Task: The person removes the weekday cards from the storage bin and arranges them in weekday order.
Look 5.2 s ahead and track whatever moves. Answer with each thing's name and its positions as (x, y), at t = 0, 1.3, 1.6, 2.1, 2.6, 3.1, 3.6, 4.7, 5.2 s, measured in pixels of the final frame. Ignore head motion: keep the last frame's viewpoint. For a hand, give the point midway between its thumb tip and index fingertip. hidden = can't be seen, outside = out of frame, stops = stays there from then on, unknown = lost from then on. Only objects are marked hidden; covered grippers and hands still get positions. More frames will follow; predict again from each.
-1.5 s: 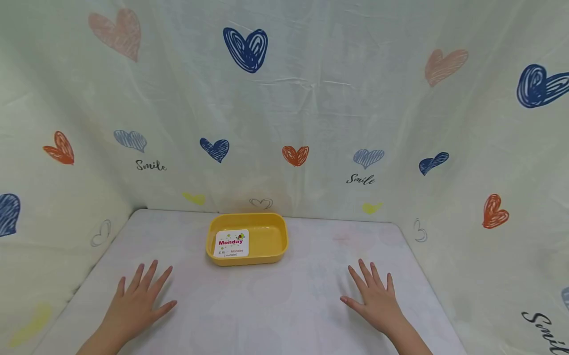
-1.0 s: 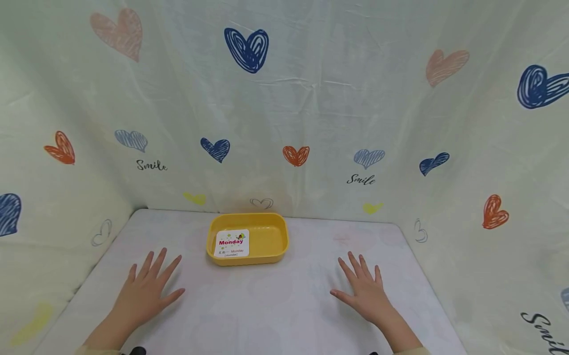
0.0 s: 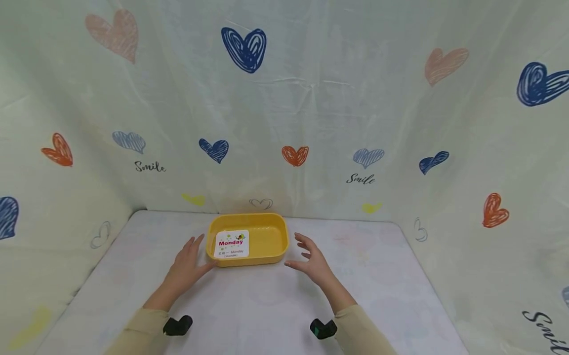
right hand: (286, 249) (244, 241) (240, 245) (238, 246) (237, 244) (238, 244) (240, 246) stops

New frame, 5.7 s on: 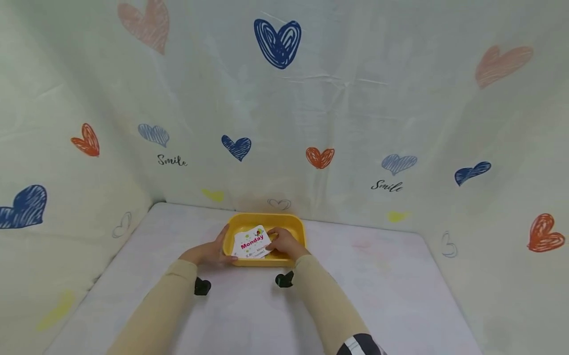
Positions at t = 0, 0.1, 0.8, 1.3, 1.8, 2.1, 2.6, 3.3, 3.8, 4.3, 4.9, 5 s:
Monday card: (252, 242) (253, 242) (264, 237) (279, 235) (298, 228) (313, 225) (329, 233) (325, 247) stops
right hand: (263, 243) (263, 243) (272, 238) (288, 235) (308, 232) (324, 231) (341, 240) (336, 253) (339, 255) (343, 257) (316, 241) (310, 241)

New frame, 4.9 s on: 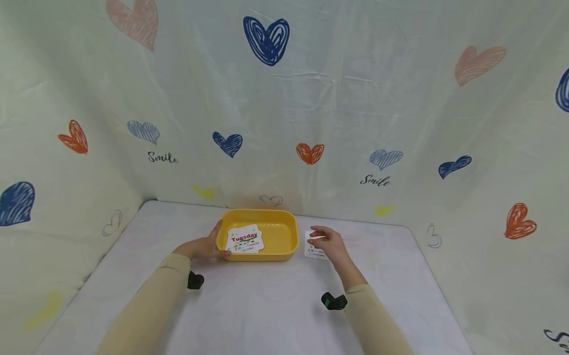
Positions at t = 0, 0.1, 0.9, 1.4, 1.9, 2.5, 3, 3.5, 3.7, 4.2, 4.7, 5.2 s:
Tuesday card: (245, 239) (245, 239) (245, 239) (245, 239) (245, 239) (244, 238) (244, 238) (244, 238) (245, 239) (243, 237) (242, 236) (256, 234)
right hand: (308, 235) (301, 235) (263, 241) (253, 239) (252, 238) (249, 239) (248, 238) (250, 239) (251, 239) (251, 236) (250, 231) (263, 225)

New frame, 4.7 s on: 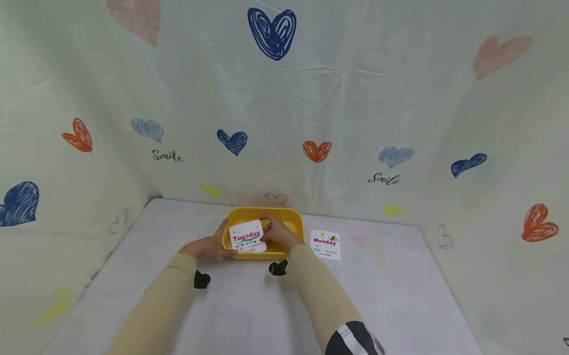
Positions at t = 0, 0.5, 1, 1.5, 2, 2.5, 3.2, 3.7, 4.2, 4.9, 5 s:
Tuesday card: (247, 235) (262, 233) (278, 228) (294, 227) (319, 227) (334, 240) (349, 248) (356, 250) (359, 250) stops
right hand: (255, 230) (268, 225) (284, 221) (301, 220) (329, 221) (345, 235) (362, 247) (367, 250) (369, 254) stops

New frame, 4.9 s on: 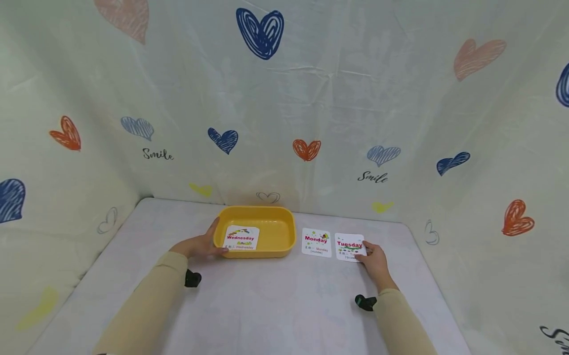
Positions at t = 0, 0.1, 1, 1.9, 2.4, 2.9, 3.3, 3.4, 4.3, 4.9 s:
right hand: (360, 252) (360, 252) (359, 253) (322, 238) (295, 232) (271, 230) (259, 229) (256, 230) (245, 237) (245, 239)

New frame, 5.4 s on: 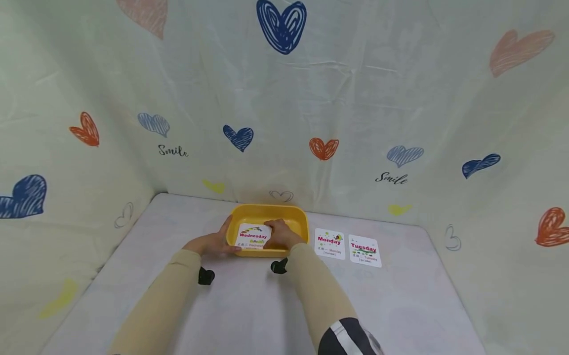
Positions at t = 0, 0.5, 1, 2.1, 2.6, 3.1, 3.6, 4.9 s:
Wednesday card: (253, 237) (254, 236) (254, 235) (269, 229) (283, 226) (297, 228) (319, 234) (359, 259)
right hand: (259, 237) (259, 236) (261, 233) (277, 221) (293, 219) (308, 221) (332, 228) (375, 251)

